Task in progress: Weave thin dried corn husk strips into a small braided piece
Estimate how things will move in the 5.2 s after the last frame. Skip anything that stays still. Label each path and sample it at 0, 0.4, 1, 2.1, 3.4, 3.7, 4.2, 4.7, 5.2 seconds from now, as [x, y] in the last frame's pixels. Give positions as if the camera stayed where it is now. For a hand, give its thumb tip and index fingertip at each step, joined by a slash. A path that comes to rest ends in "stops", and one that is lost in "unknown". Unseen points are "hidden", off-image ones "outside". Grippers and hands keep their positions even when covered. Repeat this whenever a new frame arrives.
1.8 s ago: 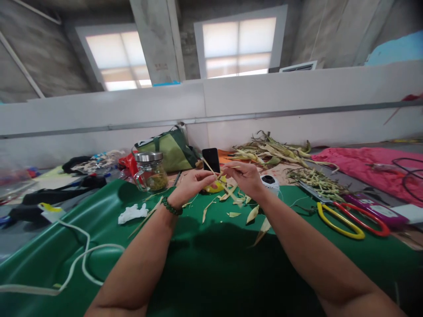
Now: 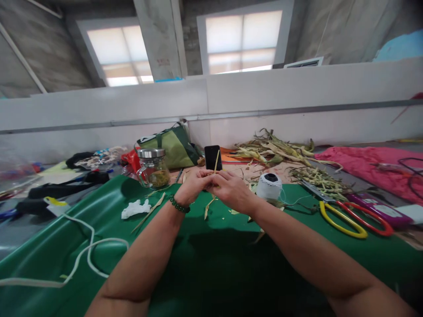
thin corn husk strips braid: [215, 172] [218, 174] [213, 169] [218, 172] [216, 175] [217, 177] [217, 177] [221, 182] [219, 182]
left hand: [224, 178]/[223, 180] [224, 182]/[225, 180] [218, 171]/[217, 172] [223, 172]/[222, 179] [220, 182]/[223, 183] [222, 183]/[222, 181] [224, 188]/[227, 181] [235, 191]/[231, 191] [231, 188]/[226, 192]
right hand: [210, 188]/[207, 189] [219, 173]/[220, 177] [221, 173]/[221, 171] [219, 170]/[218, 169] [220, 176]/[221, 182] [216, 174]/[217, 173] [218, 178]/[217, 181] [219, 174]/[220, 179] [229, 159]/[231, 168]

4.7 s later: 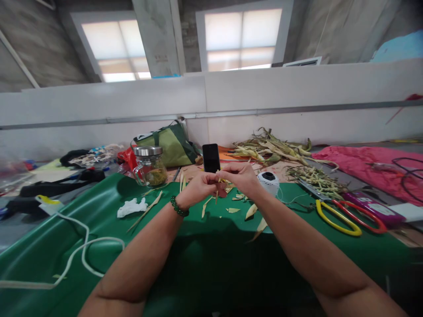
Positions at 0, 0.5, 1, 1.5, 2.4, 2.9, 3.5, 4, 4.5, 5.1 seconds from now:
thin corn husk strips braid: [218, 180] [216, 181] [216, 175] [218, 177] [223, 181] [224, 186] [217, 170] [216, 171] [221, 176] [221, 179]
left hand: [232, 189]/[228, 189] [228, 187]/[223, 190] [223, 177]/[219, 179] [221, 183]/[222, 187] [228, 193]/[227, 198] [233, 187]/[230, 189] [225, 173]/[222, 177] [225, 174]/[222, 178] [229, 177]/[228, 183] [230, 180]/[229, 186]
right hand: [216, 173]/[217, 178] [226, 157]/[228, 166] [221, 179]/[228, 182] [223, 168]/[224, 167] [220, 174]/[225, 179] [234, 150]/[234, 159] [225, 171]/[231, 177] [220, 172]/[221, 174] [220, 171]/[223, 177] [224, 163]/[229, 174]

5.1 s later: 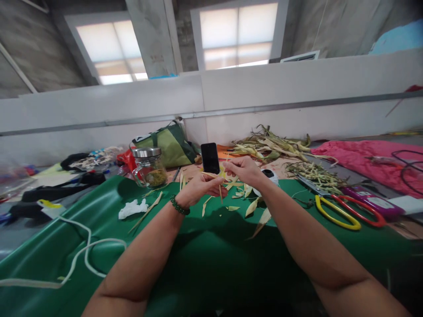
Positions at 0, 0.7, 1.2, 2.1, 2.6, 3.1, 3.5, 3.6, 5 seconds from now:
thin corn husk strips braid: [219, 178] [199, 161] [217, 175] [216, 162] [213, 167] [217, 173] [215, 174] [214, 175] [203, 166]
left hand: [227, 178]/[227, 185] [207, 159]/[206, 162] [226, 178]/[224, 180] [217, 168]/[220, 162] [215, 168]/[218, 168] [226, 177]/[225, 181] [223, 176]/[224, 179] [225, 179]/[224, 181] [212, 166]/[211, 167]
right hand: [222, 162]/[227, 173] [207, 184]/[221, 194] [217, 168]/[222, 174] [221, 163]/[223, 167] [223, 164]/[219, 165] [223, 163]/[227, 169] [216, 167]/[222, 173] [216, 168]/[224, 174] [231, 157]/[230, 164]

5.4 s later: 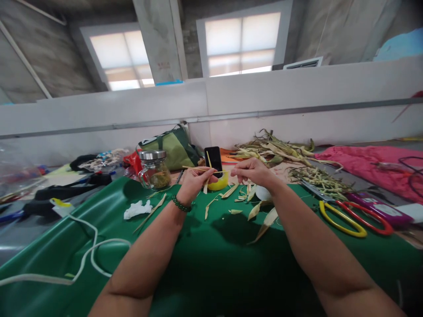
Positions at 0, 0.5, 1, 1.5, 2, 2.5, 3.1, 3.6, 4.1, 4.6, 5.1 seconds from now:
thin corn husk strips braid: [209, 170] [213, 180] [208, 167] [215, 170] [212, 171] [215, 173] [213, 170] [215, 172] stops
left hand: [217, 169]/[216, 172] [220, 183]/[221, 188] [211, 167]/[209, 161] [222, 176]/[222, 167] [217, 173]/[218, 169] [219, 180]/[220, 174] [216, 173]/[216, 169] [219, 178]/[220, 176] [223, 176]/[222, 180] stops
right hand: [231, 172]/[233, 178] [211, 184]/[210, 177] [218, 172]/[217, 175] [219, 172]/[218, 175] [221, 172]/[217, 175] [214, 177]/[213, 180] [219, 175]/[222, 171] [216, 177]/[216, 178] [219, 175]/[218, 178] [215, 178]/[211, 180] [218, 181]/[212, 183]

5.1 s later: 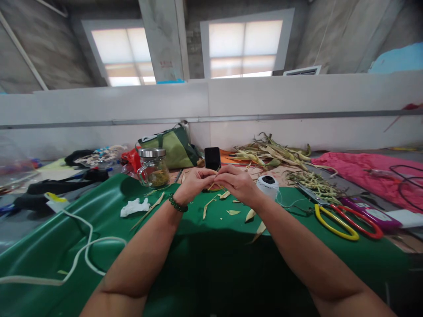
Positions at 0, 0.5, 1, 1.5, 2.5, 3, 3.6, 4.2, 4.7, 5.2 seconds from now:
left hand: [223, 178]/[222, 178] [223, 179]/[221, 178] [222, 181]/[224, 175] [222, 182]/[226, 177] [227, 185]/[229, 177] [228, 192]/[231, 188] [224, 175]/[221, 175] [229, 182]/[224, 180] [230, 178]/[225, 186] [233, 186]/[229, 188]
right hand: [219, 180]/[212, 183] [217, 182]/[212, 182] [219, 180]/[223, 184] [221, 183]/[227, 187] [219, 174]/[219, 179] [219, 171]/[220, 176] [220, 178]/[222, 175] [221, 175]/[224, 180] [223, 173]/[224, 177] [232, 158]/[233, 164]

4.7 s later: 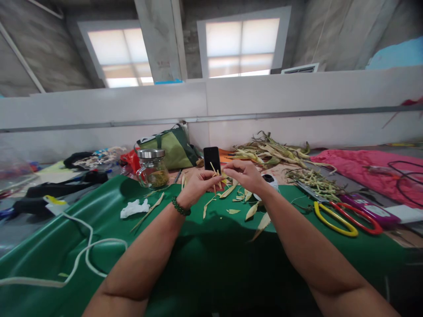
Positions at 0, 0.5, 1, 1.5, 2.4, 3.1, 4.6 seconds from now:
thin corn husk strips braid: [217, 177] [221, 180] [215, 175] [209, 168] [218, 176] [217, 172] [218, 179]
left hand: [228, 177]/[224, 185] [232, 185]/[228, 188] [224, 176]/[220, 180] [218, 168]/[217, 172] [227, 181]/[225, 179] [221, 164]/[222, 171] [223, 184]/[220, 182]
right hand: [222, 173]/[222, 176] [231, 157]/[232, 163] [226, 174]/[229, 178] [223, 166]/[232, 177] [221, 171]/[222, 172] [222, 176]/[223, 179] [217, 176]/[221, 179]

